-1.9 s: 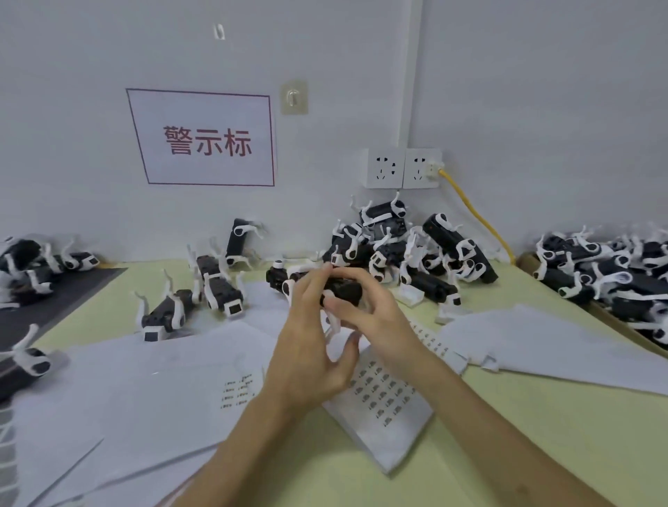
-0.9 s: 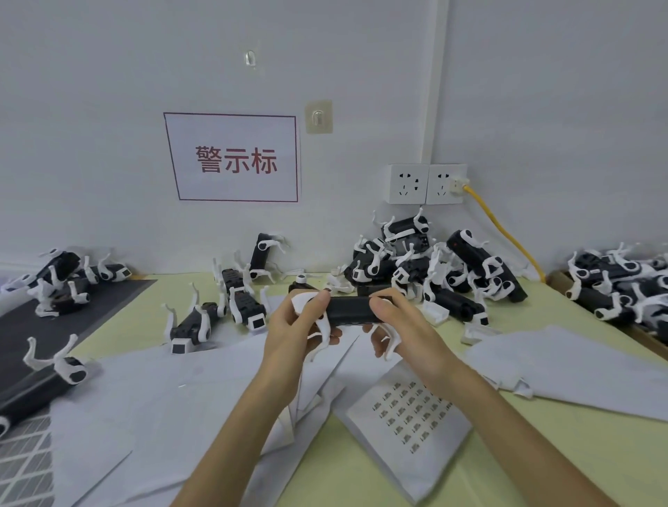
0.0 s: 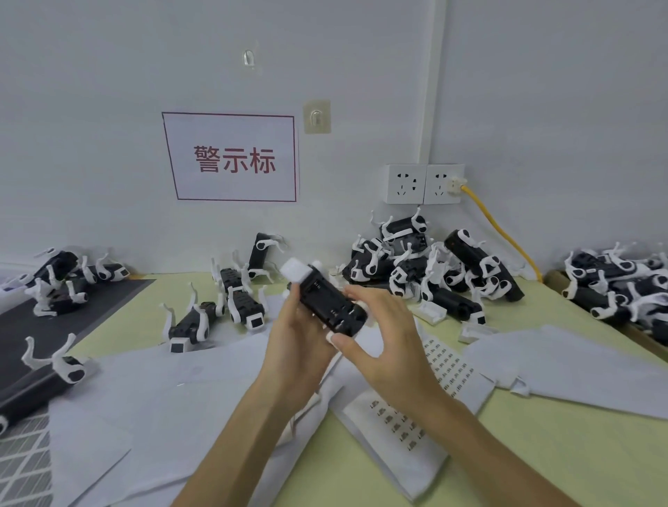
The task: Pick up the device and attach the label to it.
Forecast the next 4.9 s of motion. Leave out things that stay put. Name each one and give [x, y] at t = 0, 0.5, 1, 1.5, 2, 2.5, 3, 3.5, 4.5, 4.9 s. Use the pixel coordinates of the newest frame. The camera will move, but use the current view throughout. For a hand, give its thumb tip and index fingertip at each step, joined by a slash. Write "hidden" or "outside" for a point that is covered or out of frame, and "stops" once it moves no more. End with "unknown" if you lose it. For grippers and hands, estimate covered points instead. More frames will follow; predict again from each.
black and white robot dog toy: [328, 301] [340, 306] [329, 298] [327, 295] [381, 272] [351, 328] [305, 321] [338, 354] [330, 333] [328, 335]
sheet of small printed labels: [415, 410] [415, 410] [415, 410] [415, 410] [415, 410] [415, 410] [411, 408] [398, 394] [385, 369] [385, 370]
left hand: [304, 284]/[339, 281] [336, 302]/[354, 291] [329, 298]/[341, 289] [321, 300]/[338, 286] [300, 289]/[304, 289] [369, 357]/[370, 331] [337, 331]/[334, 335] [365, 384]/[378, 356] [357, 364]/[369, 329] [354, 362]/[371, 334]
right hand: [335, 332]/[342, 290] [355, 326]/[338, 280] [350, 327]/[338, 293] [342, 329]/[340, 284] [374, 300]/[394, 260] [375, 304]/[370, 276] [395, 371]/[389, 371] [375, 354]/[373, 350] [373, 340]/[374, 337] [375, 340]/[374, 337]

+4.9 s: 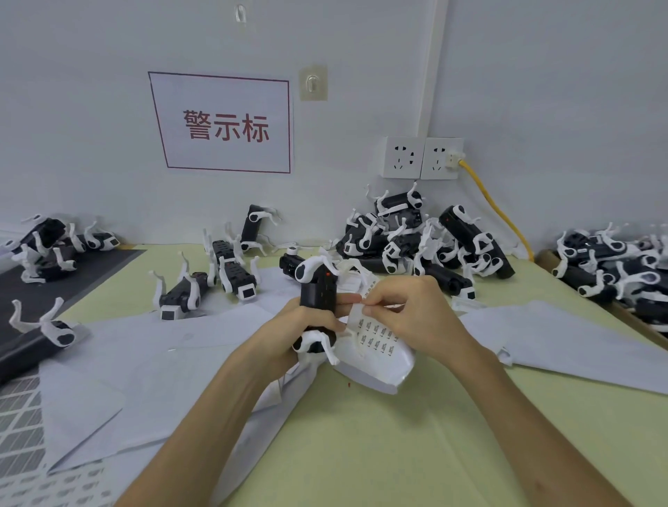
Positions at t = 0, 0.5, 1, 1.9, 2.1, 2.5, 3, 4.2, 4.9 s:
black and white robot dog toy: [318, 303] [313, 298] [293, 283] [308, 289] [311, 291] [315, 292] [334, 290] [344, 293] [343, 292]
sheet of small printed labels: [373, 337] [367, 338] [377, 359] stops
small label sticker: hidden hidden [354, 278] [361, 280] [363, 280] [368, 277] [356, 281] stops
left hand: [343, 329]/[361, 304] [341, 324]/[356, 299] [328, 291]/[323, 280] [347, 299]/[348, 286] [349, 303]/[354, 289] [352, 303]/[347, 294] [358, 297]/[347, 279] [369, 300]/[348, 290] [371, 301]/[346, 286]
right hand: [365, 310]/[364, 307] [371, 316]/[367, 311] [381, 296]/[357, 273] [364, 281]/[363, 275] [364, 282]/[367, 280] [376, 277]/[378, 279] [357, 281]/[356, 282] stops

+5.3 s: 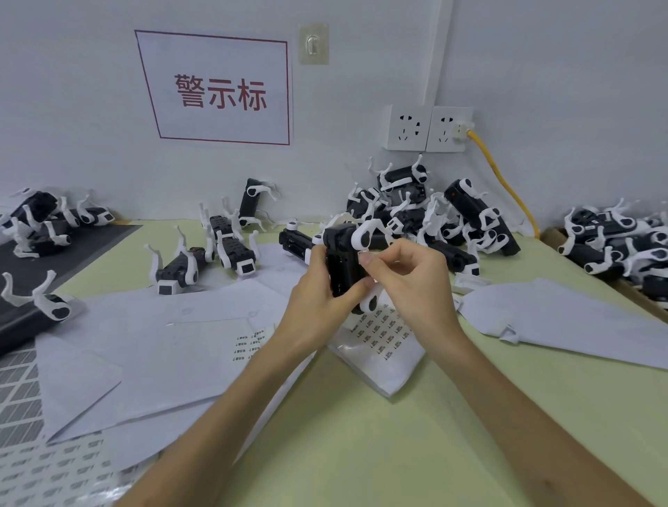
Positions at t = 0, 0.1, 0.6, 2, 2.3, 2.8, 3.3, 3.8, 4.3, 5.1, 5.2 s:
black and white robot dog toy: [345, 266] [349, 266] [361, 272] [337, 272] [353, 270] [376, 258] [400, 235] [665, 132] [663, 193] stops
small label sticker: [359, 254] [360, 253] hidden hidden hidden hidden [398, 234] hidden hidden hidden hidden
left hand: [378, 274]/[349, 262] [378, 273]/[354, 259] [375, 281]/[370, 254] [342, 252]/[351, 270] [366, 286]/[358, 267] [348, 250]/[344, 244] [324, 247]/[330, 251] [362, 284]/[368, 286] [371, 300]/[374, 301] unknown
right hand: [363, 253]/[369, 266] [363, 252]/[369, 264] [363, 255]/[369, 267] [379, 265]/[381, 278] [384, 258]/[377, 210] [389, 242]/[393, 250] [409, 235]/[399, 243] [621, 156]/[607, 171] [405, 233]/[393, 236] [235, 263]/[251, 244] [244, 259]/[253, 243]

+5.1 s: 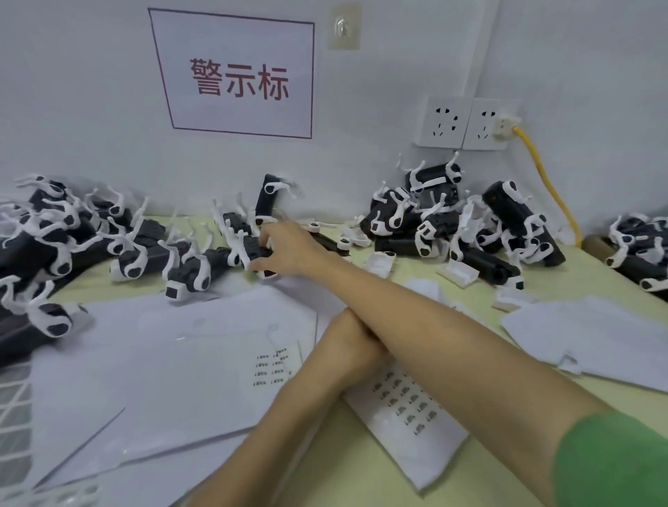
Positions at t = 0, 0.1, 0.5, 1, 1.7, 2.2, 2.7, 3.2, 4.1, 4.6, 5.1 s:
black and white robot dog toy: [257, 253] [263, 252] [355, 228] [445, 305] [436, 296] [432, 314] [435, 299] [438, 284] [382, 315] [385, 310] [381, 308]
sheet of small printed labels: [411, 394] [411, 394] [411, 394] [411, 394] [411, 394] [411, 394] [411, 394] [411, 394] [428, 390] [436, 368] [435, 363]
right hand: [252, 267]/[269, 247] [262, 263]/[272, 246] [369, 209]/[384, 197] [464, 255]/[441, 247] [462, 293]/[426, 268] [446, 312]/[406, 271] [439, 293]/[425, 271] [453, 279]/[460, 243] [439, 345]/[422, 325] [423, 316]/[441, 297] [408, 332]/[427, 307]

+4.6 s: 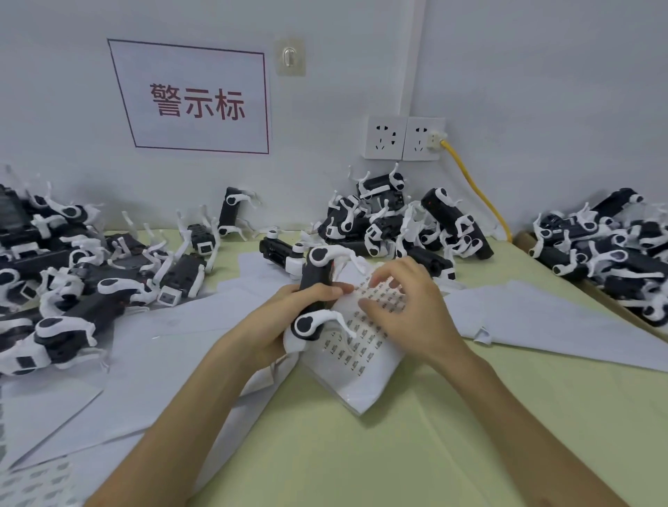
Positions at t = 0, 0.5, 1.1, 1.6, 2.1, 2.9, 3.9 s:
black and white robot dog toy: [313, 295] [309, 293] [321, 302] [314, 295] [323, 305] [314, 299] [297, 281]
left hand: [343, 292]/[357, 290] [342, 288]/[355, 288] [354, 302]/[364, 309] [345, 288]/[356, 287] [356, 306]/[370, 296] [345, 302]/[357, 299] [326, 278]/[331, 272]
right hand: [358, 303]/[371, 285] [346, 317]/[361, 295] [348, 320]/[352, 309] [352, 307]/[352, 298] [357, 312]/[366, 311] [377, 310]/[359, 306] [377, 291]/[350, 271]

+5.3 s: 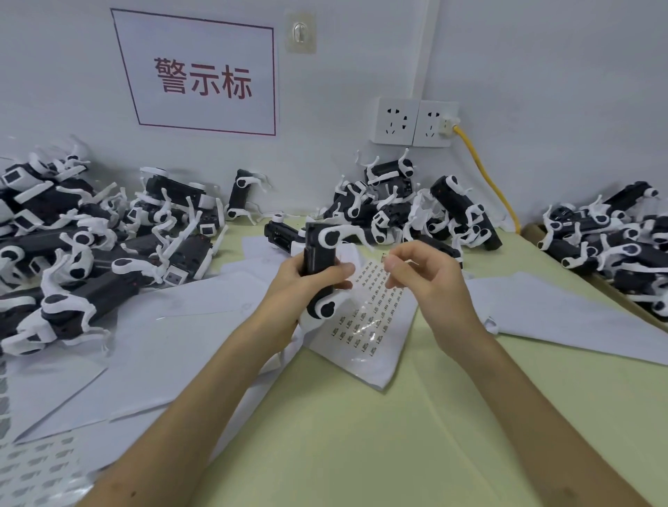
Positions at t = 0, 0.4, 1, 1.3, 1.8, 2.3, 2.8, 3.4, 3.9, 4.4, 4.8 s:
black and white robot dog toy: [319, 271] [341, 271] [354, 277] [353, 277] [354, 277] [354, 276] [363, 291] [360, 292] [354, 281] [365, 299] [484, 167]
small label sticker: [384, 258] [378, 261] [372, 265] [371, 265] [372, 265] [372, 267] hidden hidden [365, 262] [385, 297] hidden
left hand: [353, 270]/[344, 266] [365, 286]/[356, 269] [376, 297]/[369, 262] [374, 299]/[368, 263] [377, 297]/[369, 263] [379, 297]/[368, 262] [383, 313]/[391, 286] [375, 316]/[387, 296] [377, 290]/[378, 283] [322, 232]/[351, 266] [334, 274]/[326, 252]
right hand: [383, 259]/[383, 264] [379, 262]/[375, 266] [376, 263]/[368, 267] [376, 264]/[370, 268] [375, 263]/[373, 267] [372, 268]/[382, 283] [370, 266]/[376, 291] [371, 274]/[373, 293] [403, 300]/[393, 303] [399, 291]/[391, 271] [536, 165]/[495, 182]

